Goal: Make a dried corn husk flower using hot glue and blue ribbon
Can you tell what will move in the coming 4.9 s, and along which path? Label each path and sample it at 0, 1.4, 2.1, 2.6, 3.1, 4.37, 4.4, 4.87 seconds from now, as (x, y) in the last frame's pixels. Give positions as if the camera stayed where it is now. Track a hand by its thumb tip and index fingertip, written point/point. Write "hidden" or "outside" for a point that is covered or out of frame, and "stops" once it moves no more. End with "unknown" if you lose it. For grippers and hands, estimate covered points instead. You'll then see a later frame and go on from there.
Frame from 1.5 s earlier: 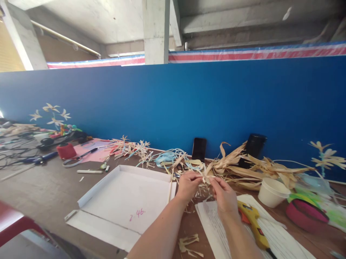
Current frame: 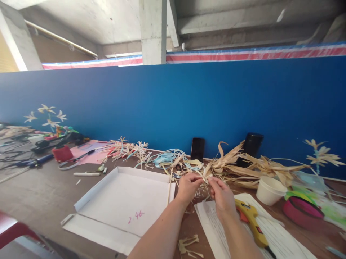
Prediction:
yellow hot glue gun: (250, 214) hidden (252, 193) (240, 188) (233, 187) stops

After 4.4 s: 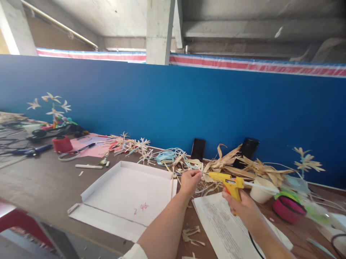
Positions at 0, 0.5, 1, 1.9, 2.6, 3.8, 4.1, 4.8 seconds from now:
yellow hot glue gun: (232, 184) (232, 184) (232, 184) (248, 205) (247, 210) stops
right hand: (224, 191)/(224, 190) (224, 191)/(225, 190) (224, 191)/(225, 190) (240, 207)/(241, 209) (245, 191)/(245, 191) (207, 173)/(208, 176) stops

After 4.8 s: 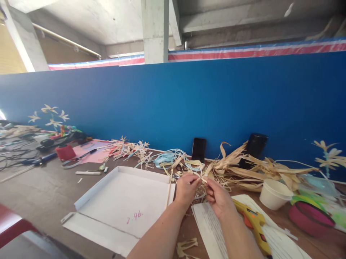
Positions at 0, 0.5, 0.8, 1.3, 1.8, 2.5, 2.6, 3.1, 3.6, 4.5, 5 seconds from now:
right hand: (205, 178)/(205, 179) (205, 178)/(206, 181) (204, 178)/(205, 179) (206, 178)/(205, 175) (201, 180)/(202, 177) (207, 177)/(206, 174) (207, 176)/(207, 176) (208, 177)/(206, 178) (207, 177)/(204, 177) (204, 180)/(203, 177) (217, 175)/(209, 175)

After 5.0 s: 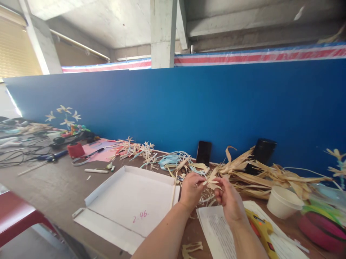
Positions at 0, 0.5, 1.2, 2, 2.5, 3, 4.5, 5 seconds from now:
left hand: (206, 182)/(208, 181) (207, 185)/(211, 185) (210, 189)/(213, 190) (210, 191)/(211, 191) (214, 192)/(213, 188) (214, 193)/(212, 191) (212, 192)/(210, 189) (211, 193)/(209, 189)
right hand: (223, 179)/(215, 179) (217, 180)/(216, 183) (216, 181)/(215, 182) (215, 181)/(213, 181) (218, 181)/(215, 181) (218, 181)/(214, 181) (216, 180)/(214, 184) (215, 182)/(213, 186)

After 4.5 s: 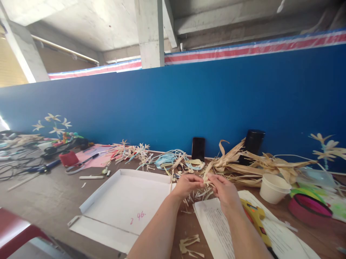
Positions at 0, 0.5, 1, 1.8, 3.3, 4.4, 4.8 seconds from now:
small corn husk flower: (207, 181) (205, 182) (204, 182) (199, 175) (205, 174) stops
left hand: (205, 185)/(204, 183) (204, 187)/(203, 183) (202, 187)/(202, 184) (193, 177)/(193, 179) (203, 178)/(208, 172) (203, 178)/(203, 173) (203, 180)/(205, 181)

